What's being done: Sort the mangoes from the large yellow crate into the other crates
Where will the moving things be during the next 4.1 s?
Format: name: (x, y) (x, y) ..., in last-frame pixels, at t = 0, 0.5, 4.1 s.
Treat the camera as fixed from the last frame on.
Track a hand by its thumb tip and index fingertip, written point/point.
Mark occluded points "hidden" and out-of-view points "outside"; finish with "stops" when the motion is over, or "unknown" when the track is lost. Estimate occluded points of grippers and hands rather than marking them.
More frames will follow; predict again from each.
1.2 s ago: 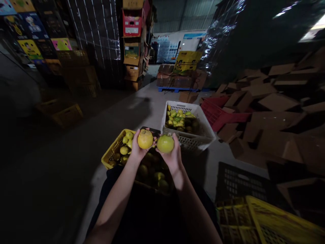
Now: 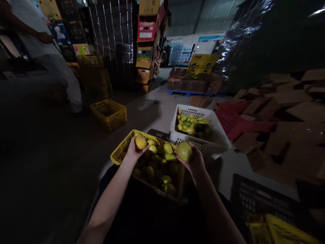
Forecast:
small yellow plastic crate: (109, 114) (109, 114) (157, 123)
left hand: (136, 136)/(140, 136) (140, 138)/(143, 138) (169, 136)/(168, 139)

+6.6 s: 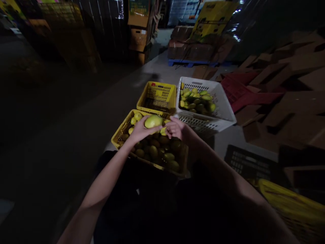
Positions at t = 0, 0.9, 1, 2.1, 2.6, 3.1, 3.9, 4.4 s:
green mango: (153, 122) (143, 117) (144, 117) hidden (163, 118) stops
yellow-green mango: hidden hidden (170, 121) (177, 122) (181, 117) (185, 117) (182, 118) (180, 123)
left hand: (160, 126)/(156, 120) (136, 108)/(147, 110) (137, 108)/(149, 110) unknown

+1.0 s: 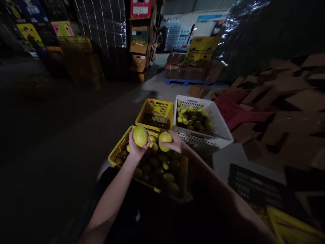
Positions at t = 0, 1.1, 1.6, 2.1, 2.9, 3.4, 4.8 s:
green mango: (140, 136) hidden (159, 138) (159, 138) (159, 138) (157, 137) (158, 135)
yellow-green mango: (165, 141) (172, 142) (175, 139) (178, 139) (176, 140) (174, 145) (176, 143)
right hand: (163, 142)/(167, 135) (176, 137)/(170, 137) (175, 138)/(175, 135) (184, 133)/(173, 135) (173, 135)/(172, 133) (178, 133)/(172, 135) (182, 134)/(177, 134)

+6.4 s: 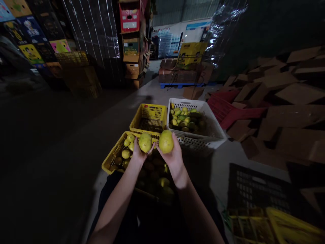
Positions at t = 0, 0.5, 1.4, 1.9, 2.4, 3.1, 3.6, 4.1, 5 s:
green mango: (145, 142) (144, 142) (140, 141) (137, 142) (136, 146) (161, 132) (180, 121) hidden hidden
yellow-green mango: (166, 142) (162, 143) (160, 142) (155, 138) (151, 134) hidden hidden hidden hidden
right hand: (171, 133)/(167, 134) (166, 134)/(160, 136) (167, 134)/(162, 129) unknown

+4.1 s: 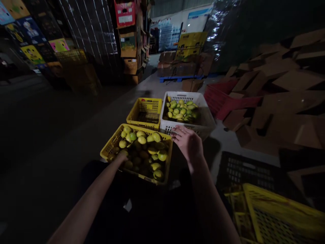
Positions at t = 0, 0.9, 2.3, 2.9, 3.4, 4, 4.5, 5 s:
smooth greenish-yellow mango: hidden (126, 153) (163, 134) (157, 134) (157, 133) (155, 132) (152, 126) (148, 130)
large bumpy yellow mango: hidden hidden hidden hidden (123, 142) (123, 126) (138, 127) (133, 127)
left hand: (130, 159)/(128, 155) (129, 156)/(129, 151) (131, 161)/(130, 158) (125, 148)/(122, 143) (127, 141)/(123, 139) (117, 121)/(126, 119) (131, 118)/(137, 117) (123, 113)/(133, 117)
right hand: (182, 129)/(177, 126) (173, 127)/(171, 127) (158, 130)/(161, 129) (152, 131)/(154, 131) (153, 128)/(154, 130) (157, 122)/(152, 127) (145, 128)/(153, 117) (139, 134)/(146, 122)

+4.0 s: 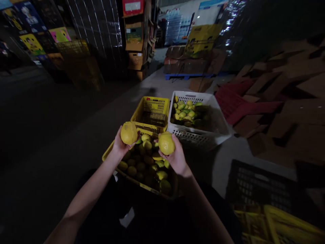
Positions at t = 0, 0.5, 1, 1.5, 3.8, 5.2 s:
smooth greenish-yellow mango: (167, 144) (164, 137) (160, 144) (157, 146) hidden (137, 138)
large bumpy yellow mango: (129, 133) (147, 137) (142, 138) (138, 141) (144, 143) (153, 147)
left hand: (121, 127)/(132, 125) (139, 127)/(146, 124) (131, 121)/(142, 126) (129, 123)/(135, 131) unknown
right hand: (171, 134)/(162, 137) (156, 139)/(165, 126) (149, 148)/(159, 134) (147, 154)/(155, 138) (135, 152)/(145, 131) (145, 147)/(152, 137)

